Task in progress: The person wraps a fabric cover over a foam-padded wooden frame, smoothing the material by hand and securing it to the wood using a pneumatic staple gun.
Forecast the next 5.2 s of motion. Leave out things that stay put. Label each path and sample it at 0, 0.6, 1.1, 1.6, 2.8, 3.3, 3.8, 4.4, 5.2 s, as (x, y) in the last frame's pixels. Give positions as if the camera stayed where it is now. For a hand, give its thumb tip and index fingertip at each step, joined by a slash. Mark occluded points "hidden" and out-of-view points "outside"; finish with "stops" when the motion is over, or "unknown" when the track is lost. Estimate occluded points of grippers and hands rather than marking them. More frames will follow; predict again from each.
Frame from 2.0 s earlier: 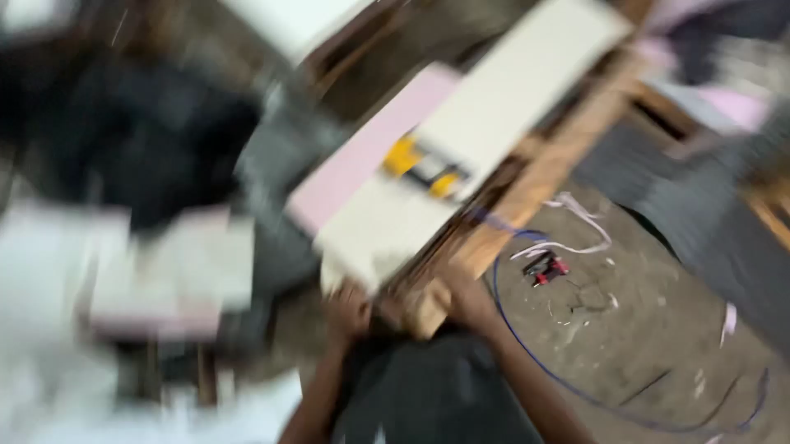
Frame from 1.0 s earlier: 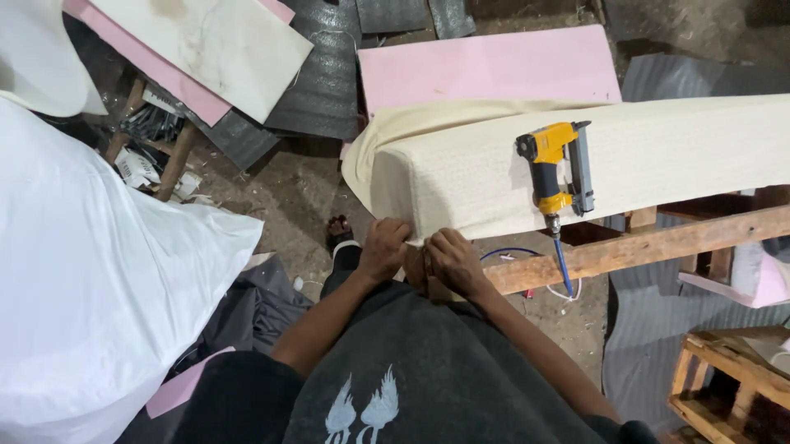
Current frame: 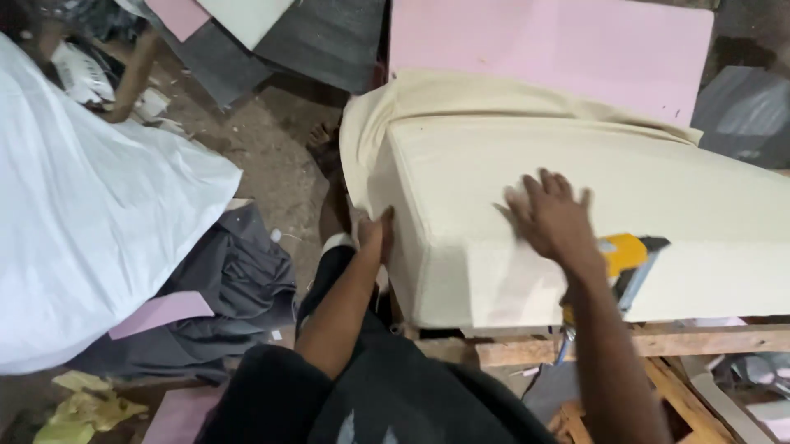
cream fabric cover: (555, 203) (517, 150) (546, 181) (529, 176) (533, 177) (546, 173) (526, 156) (526, 142) (517, 138)
left hand: (388, 208)/(375, 224) (396, 201)/(386, 199) (403, 215)/(404, 222) (400, 212)/(393, 213) (396, 143)/(389, 152) (399, 129)/(389, 130) (406, 147)/(404, 148) (404, 113)/(394, 125) (405, 120)/(403, 132)
right hand: (501, 200)/(522, 175) (453, 179)/(450, 155) (307, 269)/(290, 249) (428, 242)/(429, 220) (430, 185)/(437, 148) (627, 152)/(645, 155) (424, 117)/(434, 107) (420, 115)/(425, 104) (415, 101)/(417, 93)

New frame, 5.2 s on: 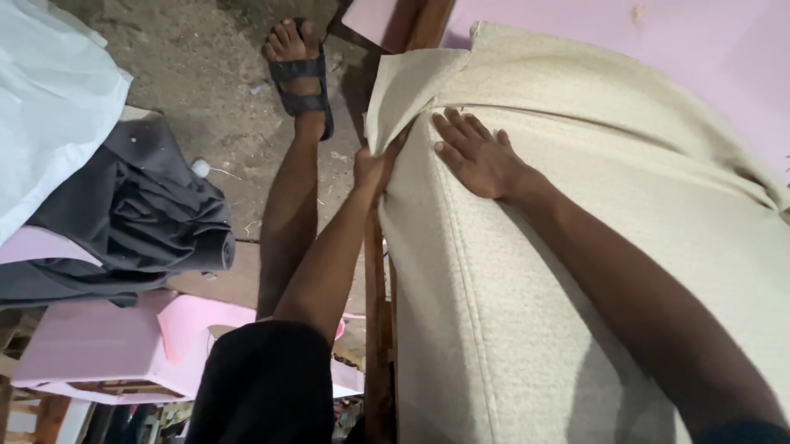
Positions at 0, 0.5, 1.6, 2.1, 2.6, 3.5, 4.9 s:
yellow pneumatic staple gun: hidden hidden hidden hidden hidden (319, 132) (701, 244)
cream fabric cover: (568, 247) (573, 238) (602, 221) (620, 209) (611, 199) (630, 183) (622, 309)
left hand: (403, 136)/(393, 142) (382, 170)/(377, 173) (387, 155)/(390, 155) (406, 146)/(407, 151) (416, 137)/(416, 142) (453, 151)/(445, 137) (440, 164)/(420, 162)
right hand: (436, 146)/(438, 116) (429, 136)/(431, 103) (717, 320)/(695, 238) unknown

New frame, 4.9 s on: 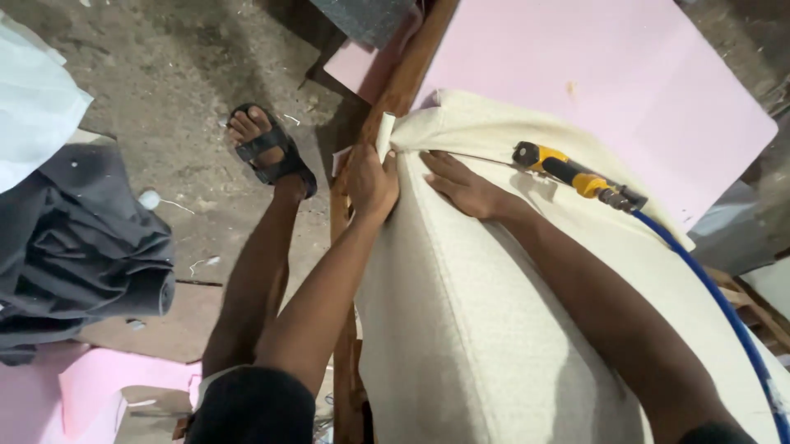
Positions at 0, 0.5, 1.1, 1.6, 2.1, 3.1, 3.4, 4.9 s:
yellow pneumatic staple gun: (571, 175) (571, 175) (571, 175) (580, 156) (352, 119) (370, 154) (510, 107) (581, 169)
cream fabric cover: (531, 277) (512, 280) (527, 273) (499, 269) (505, 260) (544, 286) (526, 291) (537, 331)
left hand: (393, 153)/(375, 151) (387, 133)/(372, 129) (370, 158)/(360, 152) (372, 169)/(357, 149) (401, 171)/(383, 169) (419, 175)/(400, 164) (385, 211)/(373, 202) (371, 317)/(369, 315)
right hand: (430, 177)/(427, 153) (417, 161)/(415, 136) (420, 151)/(416, 132) (576, 172)/(598, 128) (408, 135)/(404, 108) (409, 167)/(404, 149) (515, 137)/(528, 80) (439, 224)/(422, 206)

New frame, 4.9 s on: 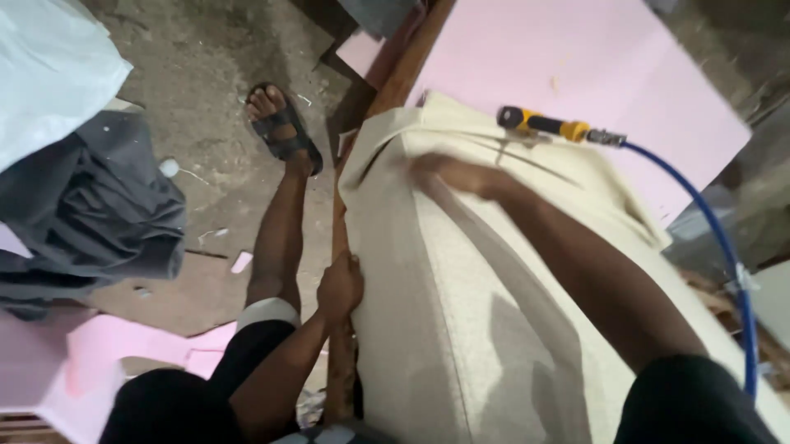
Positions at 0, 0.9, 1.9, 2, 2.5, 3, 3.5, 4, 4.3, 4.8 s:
yellow pneumatic staple gun: (547, 125) (395, 155) (334, 204) (336, 204) (481, 102) (504, 113) (504, 113) (504, 113) (504, 113) (540, 112)
cream fabric cover: (500, 277) (449, 274) (466, 280) (465, 281) (462, 268) (478, 272) (473, 260) (474, 258) (473, 260) (474, 252)
left hand: (354, 253)/(352, 255) (360, 246)/(363, 253) (370, 252)/(370, 248) (370, 248)/(371, 248) (359, 244)/(360, 248) (357, 278)/(345, 276) (356, 276)/(357, 274) (358, 279)/(360, 280) (365, 288)/(368, 294) (362, 289)/(362, 278)
right hand: (425, 164)/(411, 152) (392, 173)/(406, 162) (355, 222)/(363, 205) (358, 221)/(366, 206) (466, 142)/(473, 97) (462, 205)/(459, 176) (408, 256)/(399, 212) (438, 222)/(428, 186) (410, 213)/(404, 174) (547, 144)/(575, 99)

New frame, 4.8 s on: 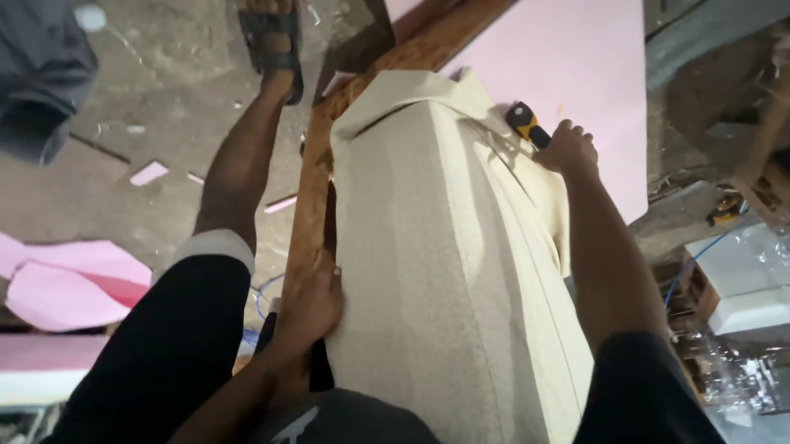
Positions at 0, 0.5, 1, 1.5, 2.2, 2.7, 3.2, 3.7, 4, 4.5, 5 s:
yellow pneumatic staple gun: (541, 136) (552, 87) (379, 174) (399, 205) (549, 142) (508, 121) stops
cream fabric cover: (457, 259) (438, 253) (423, 261) (422, 260) (428, 264) (515, 314) (536, 359) (571, 373) (602, 382) (568, 409) (578, 434)
left hand: (335, 273)/(334, 259) (349, 260)/(346, 256) (344, 268)/(346, 254) (348, 265)/(347, 250) (337, 275)/(338, 251) (366, 405)/(383, 385) outside outside outside (379, 437)/(381, 414) outside
right hand: (531, 165)/(567, 131) (536, 128)/(546, 85) (342, 200)/(366, 193) (350, 226)/(372, 219) (503, 172)/(530, 131) (539, 251)/(523, 206) (537, 321)/(504, 248) (648, 403)/(653, 304) outside outside outside

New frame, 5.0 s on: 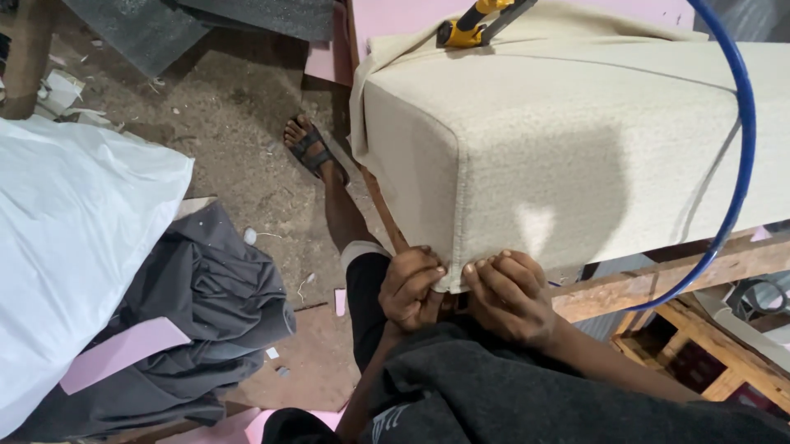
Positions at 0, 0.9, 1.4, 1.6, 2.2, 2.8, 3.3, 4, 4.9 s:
yellow pneumatic staple gun: (478, 22) (478, 22) (478, 22) (478, 22) (471, 15) (476, 25) outside (522, 218) (546, 210)
cream fabric cover: (555, 148) (589, 138) (577, 128) (578, 123) (536, 104) (512, 126) (542, 101) (582, 155) (559, 154)
left hand: (445, 281)/(440, 269) (437, 276)/(441, 266) (446, 262)/(443, 263) (455, 253)/(435, 268) (488, 248)/(467, 251) (476, 284)/(465, 284) (451, 248)/(432, 242) (464, 240)/(444, 224) (469, 235)/(459, 218)
right hand: (470, 282)/(467, 269) (473, 288)/(474, 268) (470, 287)/(472, 267) (471, 287)/(469, 267) outside (468, 1)/outside outside (519, 271)/(518, 271) (524, 263)/(528, 258)

